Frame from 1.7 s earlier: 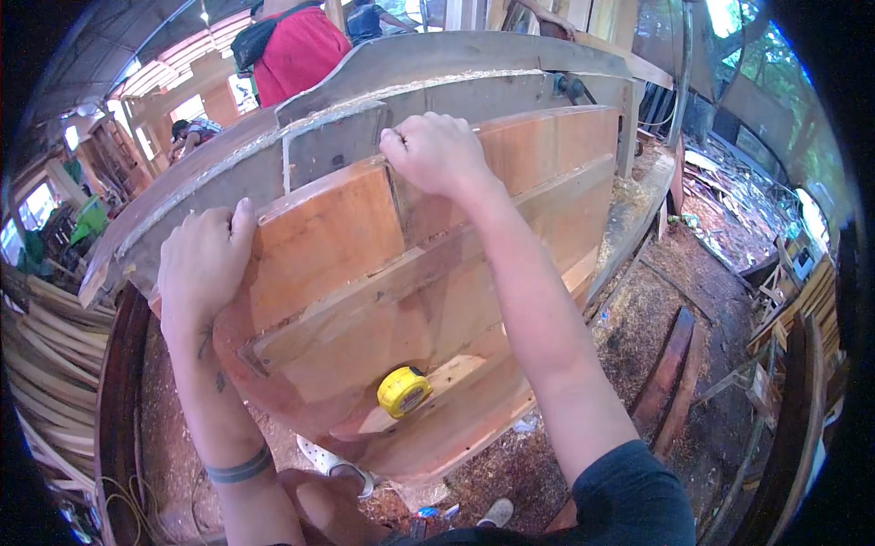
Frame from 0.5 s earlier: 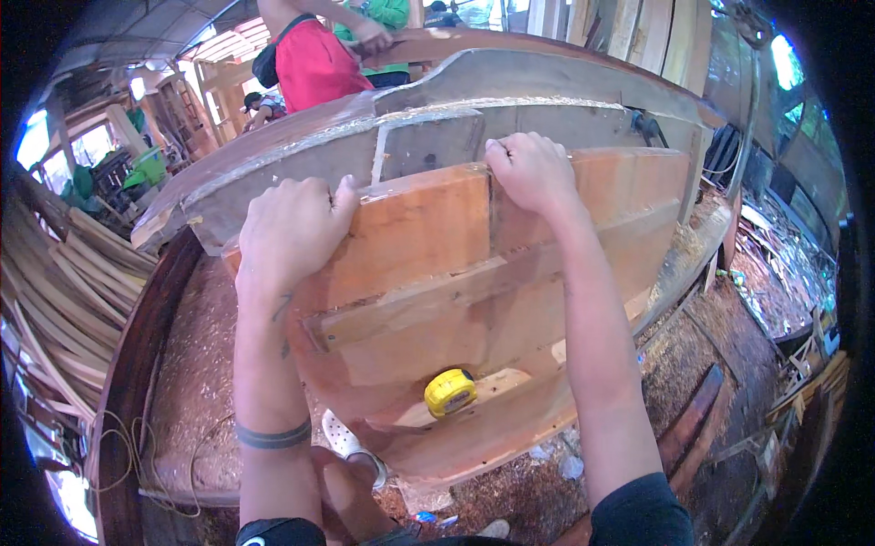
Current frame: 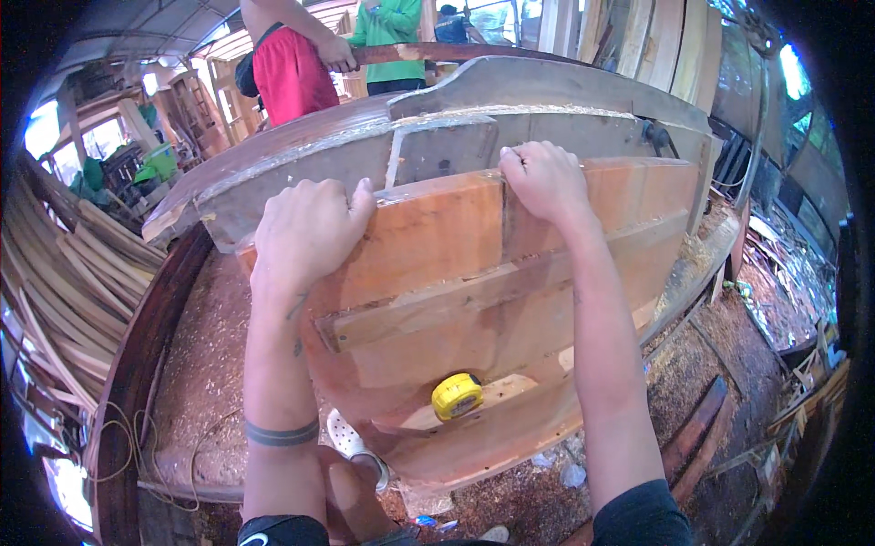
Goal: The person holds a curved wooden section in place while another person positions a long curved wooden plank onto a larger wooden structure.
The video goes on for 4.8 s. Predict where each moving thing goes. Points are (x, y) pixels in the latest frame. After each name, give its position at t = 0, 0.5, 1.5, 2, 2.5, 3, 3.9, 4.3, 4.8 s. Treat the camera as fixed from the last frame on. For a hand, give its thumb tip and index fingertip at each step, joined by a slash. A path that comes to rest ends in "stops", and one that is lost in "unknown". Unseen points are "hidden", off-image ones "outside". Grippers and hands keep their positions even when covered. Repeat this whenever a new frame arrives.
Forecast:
curved wooden panel with battens: (492, 307) (493, 307) (480, 324) (468, 336) (467, 331) (468, 323) (487, 308) stops
left hand: (363, 182)/(333, 214) (362, 182)/(334, 214) (375, 177)/(343, 210) (379, 174)/(352, 207) (373, 184)/(357, 200) (379, 172)/(355, 205) (369, 179)/(338, 211) (362, 177)/(334, 207) (361, 179)/(329, 209)
right hand: (506, 149)/(516, 167) (506, 149)/(516, 165) (351, 365)/(369, 316) (326, 392)/(320, 356) (322, 360)/(318, 334) (331, 344)/(348, 314) (504, 129)/(514, 149) (513, 142)/(521, 156) (514, 146)/(523, 166)

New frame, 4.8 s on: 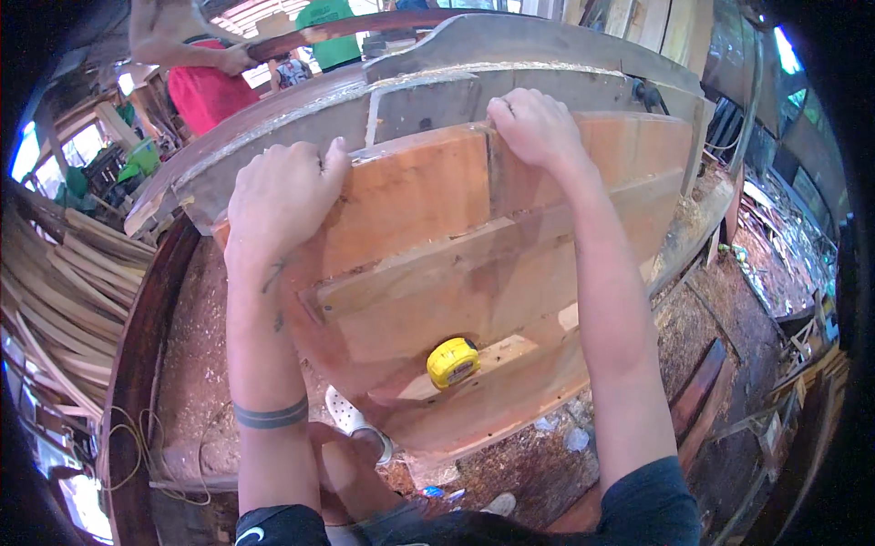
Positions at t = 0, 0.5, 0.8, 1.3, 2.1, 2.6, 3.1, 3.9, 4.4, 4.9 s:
curved wooden panel with battens: (481, 263) (486, 264) (484, 264) (483, 263) (485, 262) (482, 262) (484, 262) (488, 261) (487, 256) (496, 248)
left hand: (338, 139)/(307, 175) (335, 137)/(304, 170) (333, 137)/(301, 171) (335, 137)/(302, 171) (334, 136)/(300, 170) (333, 137)/(298, 168) (333, 135)/(298, 167) (329, 138)/(299, 169) (324, 135)/(290, 177) (317, 134)/(283, 178)
right hand: (499, 100)/(510, 120) (498, 100)/(507, 117) (496, 100)/(504, 113) (484, 150)/(492, 119) (493, 161)/(485, 116) (498, 161)/(484, 117) (494, 164)/(483, 119) (499, 157)/(485, 123) (503, 166)/(493, 121) (522, 122)/(507, 102)

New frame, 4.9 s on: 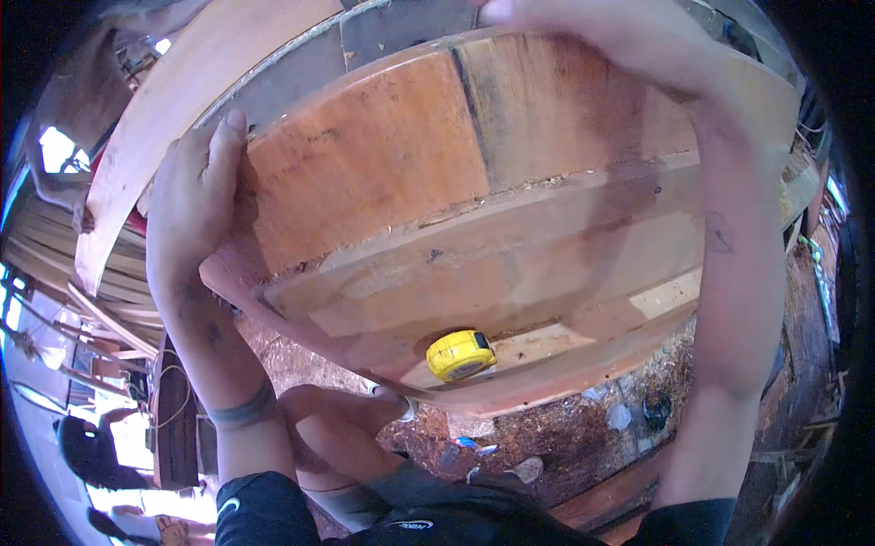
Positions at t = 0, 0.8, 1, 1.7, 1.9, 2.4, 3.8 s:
curved wooden panel with battens: (485, 242) (472, 245) (480, 245) (469, 248) (478, 248) (479, 244) (476, 226)
left hand: (228, 112)/(221, 163) (225, 107)/(223, 173) (229, 108)/(226, 173) (228, 111)/(227, 174) (234, 106)/(227, 167) (232, 109)/(228, 146) (230, 103)/(234, 95)
right hand: (501, 25)/(490, 1) outside outside/(520, 10) (438, 96)/(500, 22) (458, 75)/(500, 16) outside/(512, 23) unknown

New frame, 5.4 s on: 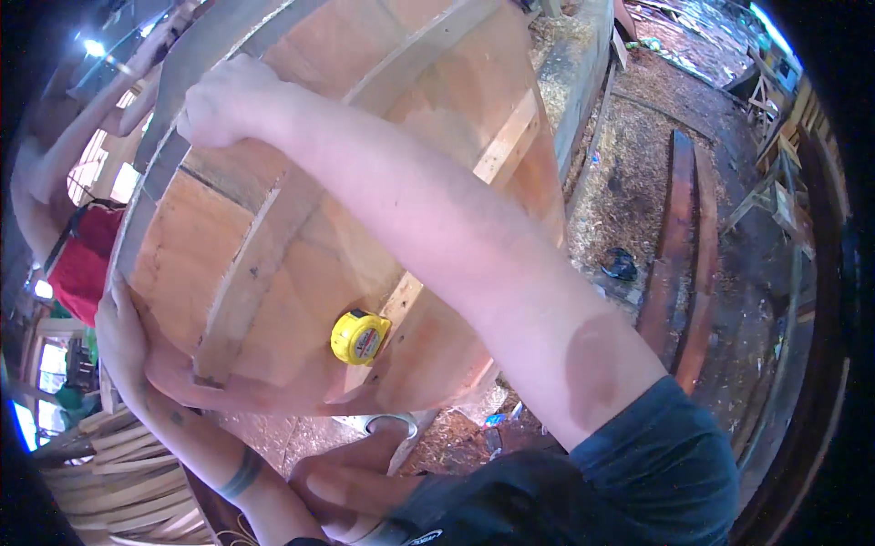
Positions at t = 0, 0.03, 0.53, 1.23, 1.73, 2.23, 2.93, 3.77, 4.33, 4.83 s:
curved wooden panel with battens: (335, 229) (334, 229) (338, 228) (336, 215) (312, 245) (297, 253) (296, 253) (312, 235) (292, 258) (291, 261)
left hand: (114, 268)/(126, 292) (114, 268)/(125, 292) (116, 271)/(123, 285) (115, 279)/(120, 280) (125, 266)/(136, 297) (126, 265)/(142, 292) (124, 257)/(146, 274) (130, 247)/(141, 242) (123, 258)/(147, 276) (124, 259)/(149, 286)
right hand: (190, 118)/(208, 112) (190, 118)/(209, 112) (192, 120)/(210, 115) (190, 122)/(211, 117) (204, 107)/(233, 103) (215, 96)/(243, 89) (246, 73)/(259, 72) (272, 41)/(281, 44) (239, 65)/(259, 70) (228, 75)/(249, 80)

